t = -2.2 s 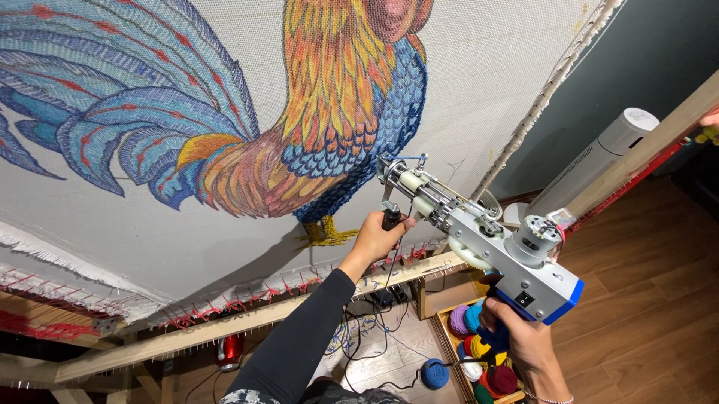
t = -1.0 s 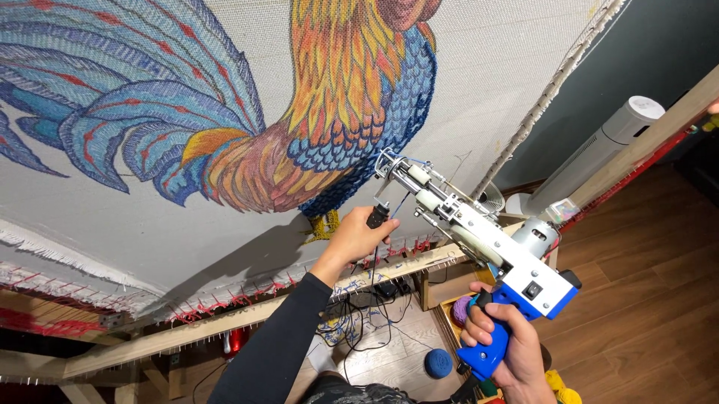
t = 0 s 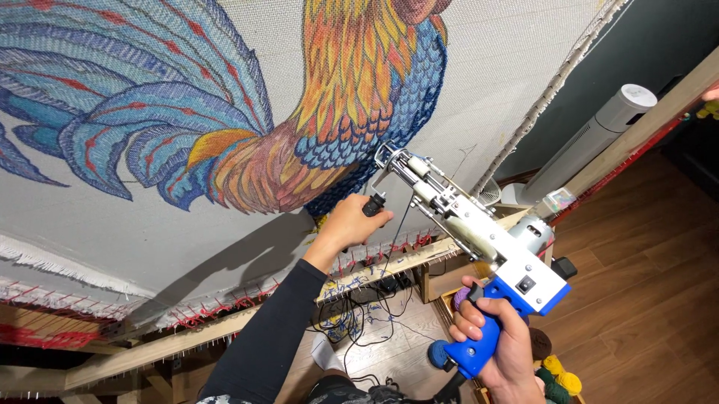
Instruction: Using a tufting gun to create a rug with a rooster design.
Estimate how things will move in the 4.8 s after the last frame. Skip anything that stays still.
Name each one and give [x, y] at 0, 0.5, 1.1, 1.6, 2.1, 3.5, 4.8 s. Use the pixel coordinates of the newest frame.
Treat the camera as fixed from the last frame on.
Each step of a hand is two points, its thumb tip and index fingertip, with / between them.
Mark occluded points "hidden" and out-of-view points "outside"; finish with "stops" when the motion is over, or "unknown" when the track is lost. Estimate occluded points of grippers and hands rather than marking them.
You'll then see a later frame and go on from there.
silver and blue tufting gun: [490, 238] [456, 229] [459, 222] [462, 220] [467, 221] [551, 240] [525, 234]
left hand: [391, 215]/[379, 222] [364, 189]/[350, 189] [363, 189]/[345, 176] [367, 185]/[348, 190] [373, 185]/[354, 193] [458, 197]/[460, 200] [431, 207]/[439, 207]
right hand: [484, 301]/[465, 281] [438, 278]/[423, 263] [440, 276]/[430, 265] [441, 276]/[428, 264] [443, 276]/[436, 267] [549, 308]/[534, 287] [530, 298]/[522, 293]

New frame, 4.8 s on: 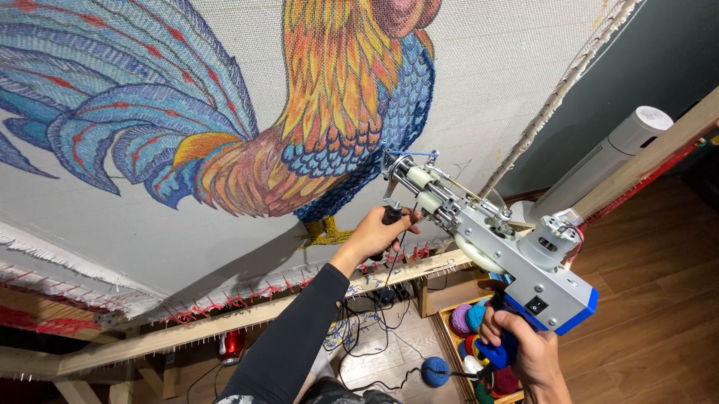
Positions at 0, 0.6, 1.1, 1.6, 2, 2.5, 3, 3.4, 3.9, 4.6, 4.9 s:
silver and blue tufting gun: [500, 249] [493, 244] [458, 234] [461, 226] [482, 233] [532, 254] [542, 256] [527, 258] [500, 256] stops
left hand: [410, 217]/[419, 218] [413, 205]/[418, 208] [408, 195]/[404, 194] [406, 187]/[399, 195] [407, 191]/[404, 197] [440, 204]/[445, 210] [392, 156]/[377, 152] [394, 196]/[389, 191] [427, 225]/[420, 222] [424, 223]/[419, 226] [427, 227]/[422, 227]
right hand: [500, 315]/[494, 309] [492, 304]/[493, 293] [476, 291]/[476, 268] [468, 298]/[471, 285] [472, 299]/[471, 292] [528, 324]/[518, 289] [537, 325]/[533, 294] [527, 328]/[516, 293] [506, 326]/[501, 304] [501, 322]/[488, 292] [502, 325]/[488, 293]

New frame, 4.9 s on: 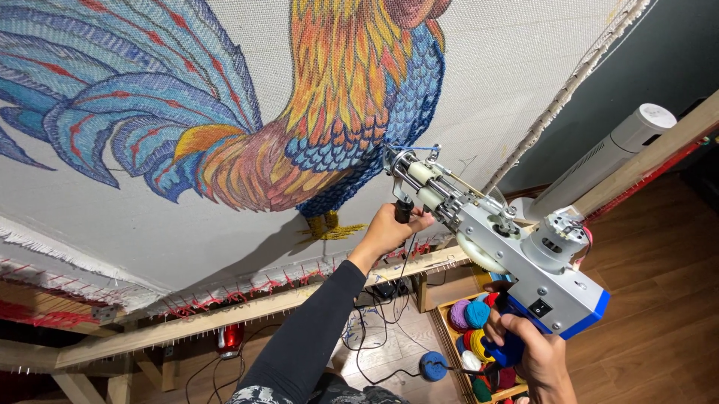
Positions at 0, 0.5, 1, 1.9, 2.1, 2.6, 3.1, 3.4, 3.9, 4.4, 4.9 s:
silver and blue tufting gun: [503, 249] [493, 242] [453, 226] [511, 240] [529, 239] [541, 231] [555, 235] [558, 238] [547, 245] [522, 246] [507, 240]
left hand: [431, 221]/[425, 221] [427, 209]/[420, 209] [409, 190]/[406, 197] [429, 200]/[429, 206] [441, 199]/[440, 203] [449, 188]/[450, 196] [382, 144]/[371, 136] [378, 141]/[374, 134] [379, 168]/[373, 170] [434, 214]/[439, 205] [425, 223]/[415, 227]
right hand: [507, 320]/[493, 288] [490, 309]/[486, 288] [455, 298]/[458, 291] [517, 311]/[504, 282] [537, 317]/[519, 284] [546, 315]/[527, 277] [559, 317]/[537, 282] [562, 321]/[539, 284] [553, 327]/[532, 285] [535, 325]/[511, 288] [520, 316]/[494, 281]

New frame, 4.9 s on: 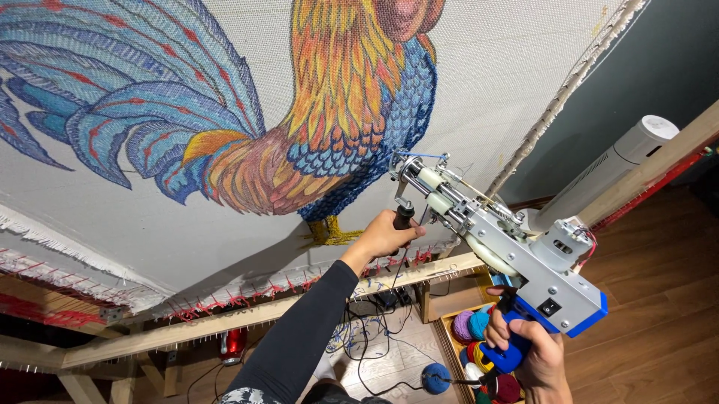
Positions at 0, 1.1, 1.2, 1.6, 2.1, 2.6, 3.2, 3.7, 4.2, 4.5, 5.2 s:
silver and blue tufting gun: [506, 249] [501, 246] [496, 242] [469, 239] [467, 227] [470, 229] [468, 230] [477, 236] [536, 257] [553, 264] [520, 271]
left hand: [425, 231]/[416, 235] [426, 233]/[418, 230] [422, 225]/[418, 225] [391, 206]/[376, 216] [391, 193]/[375, 211] [398, 188]/[384, 207] [397, 190]/[405, 189] [412, 188]/[412, 186] [450, 215]/[457, 219] [413, 184]/[397, 174] [386, 178]/[384, 174]
right hand: [518, 324]/[493, 290] [510, 318]/[487, 285] [502, 313]/[480, 282] [449, 297]/[435, 286] [447, 285]/[438, 276] [448, 286]/[440, 274] [450, 295]/[449, 284] [466, 309]/[468, 298] [530, 326]/[516, 293] [548, 337]/[534, 296] [522, 341]/[510, 316]

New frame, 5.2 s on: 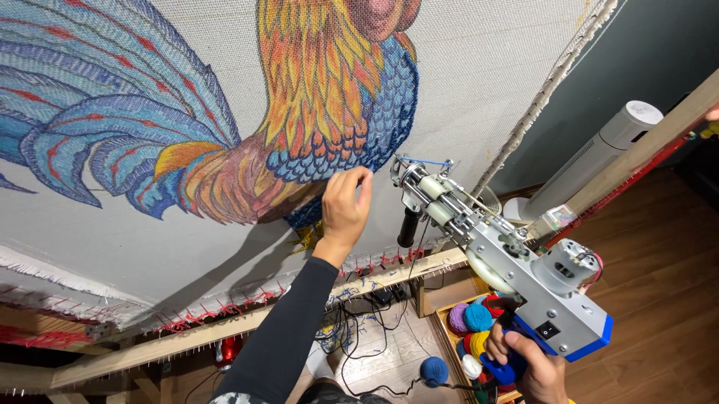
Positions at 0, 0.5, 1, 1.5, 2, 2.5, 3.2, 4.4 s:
silver and blue tufting gun: [508, 265] [500, 257] [492, 250] [481, 246] [473, 246] [463, 241] [449, 230] [449, 230]
left hand: [369, 179]/[366, 174] [423, 231]/[422, 210] [412, 227]/[414, 227] [405, 228]/[404, 225] [395, 232]/[390, 229] [382, 220]/[367, 223] [366, 191]/[348, 198] [377, 188]/[361, 201]
right hand: [512, 335]/[500, 310] [509, 330]/[488, 300] [497, 325]/[475, 295] [487, 319]/[462, 294] [477, 323]/[450, 298] [460, 313]/[435, 290] [442, 284]/[428, 273] [426, 290]/[420, 278]

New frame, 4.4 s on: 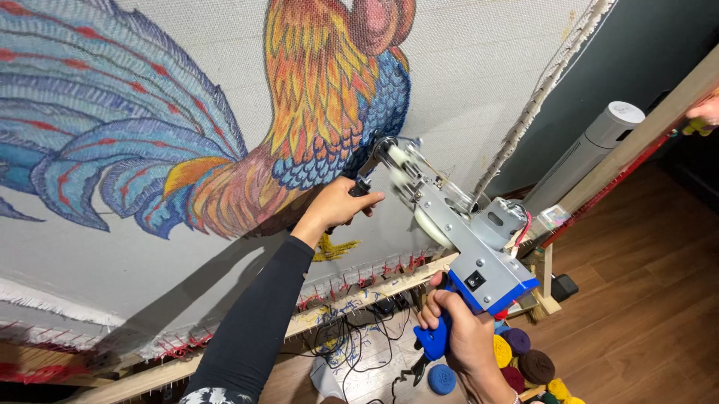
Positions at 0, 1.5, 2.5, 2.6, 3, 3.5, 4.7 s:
silver and blue tufting gun: [456, 233] [530, 248] [538, 260] [531, 264] [518, 262] [513, 251] [515, 251]
left hand: [382, 197]/[366, 210] [443, 209]/[446, 216] [379, 160]/[373, 162] [382, 165]/[375, 168] [427, 238]/[423, 209] [439, 228]/[434, 236] [442, 233]/[433, 229]
right hand: [439, 294]/[432, 282] [538, 319]/[524, 289] [550, 335]/[531, 299] [544, 336]/[526, 306] [537, 337]/[517, 313] [529, 325]/[510, 299] [532, 326]/[515, 303]

